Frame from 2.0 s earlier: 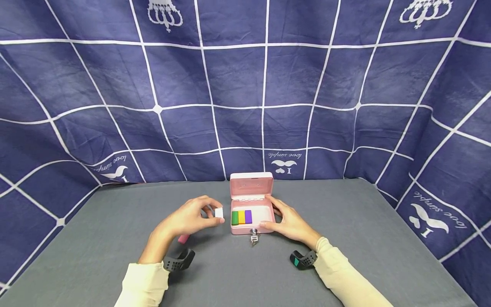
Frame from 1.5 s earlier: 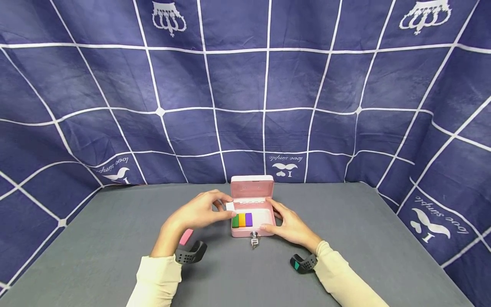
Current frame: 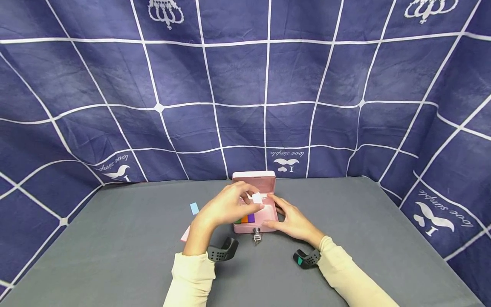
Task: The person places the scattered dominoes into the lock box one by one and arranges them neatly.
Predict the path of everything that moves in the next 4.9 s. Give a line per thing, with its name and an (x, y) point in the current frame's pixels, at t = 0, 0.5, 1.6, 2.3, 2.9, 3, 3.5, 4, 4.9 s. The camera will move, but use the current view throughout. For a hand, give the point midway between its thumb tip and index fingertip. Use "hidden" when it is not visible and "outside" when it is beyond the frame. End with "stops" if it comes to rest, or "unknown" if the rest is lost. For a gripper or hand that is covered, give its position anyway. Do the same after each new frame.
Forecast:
white domino: (257, 199) (262, 202) (267, 208) (268, 212) (266, 213) (266, 213) (265, 215) (265, 217) (265, 220)
left hand: (257, 204) (262, 207) (268, 212) (269, 220) (268, 220) (268, 221) (265, 225) stops

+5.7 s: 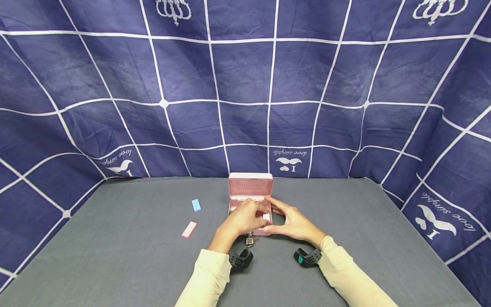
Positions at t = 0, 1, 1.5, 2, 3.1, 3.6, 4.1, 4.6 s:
left hand: (267, 221) (260, 210) (257, 208) (251, 205) (231, 194) (208, 186) (189, 198) (187, 203)

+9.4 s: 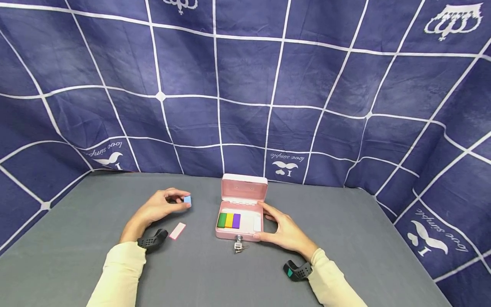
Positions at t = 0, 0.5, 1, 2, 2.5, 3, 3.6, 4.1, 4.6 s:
light blue domino: (187, 200) (187, 199) (198, 195) (210, 188) (215, 188) (217, 191) (221, 196) (225, 199) (229, 201)
left hand: (184, 203) (185, 203) (196, 199) (208, 192) (212, 191) (214, 194) (217, 201) (221, 204) (226, 206)

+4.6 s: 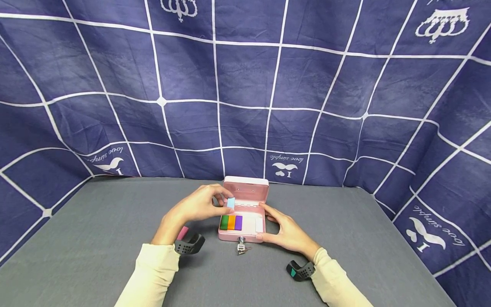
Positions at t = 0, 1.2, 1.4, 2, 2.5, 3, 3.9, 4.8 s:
light blue domino: (231, 203) (246, 213) (249, 215) (252, 219) (253, 222) stops
left hand: (228, 208) (244, 218) (247, 219) (250, 223) (251, 227) stops

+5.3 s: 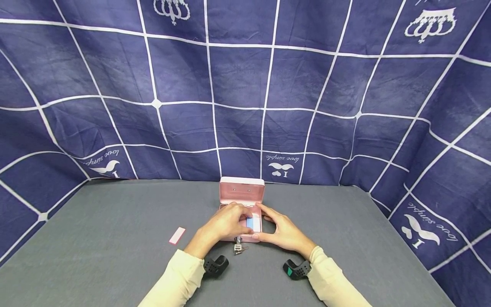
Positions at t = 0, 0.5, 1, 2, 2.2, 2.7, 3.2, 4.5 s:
left hand: (249, 229) (250, 226) (245, 222) (235, 215) (233, 214) (225, 211) (217, 209) (208, 209)

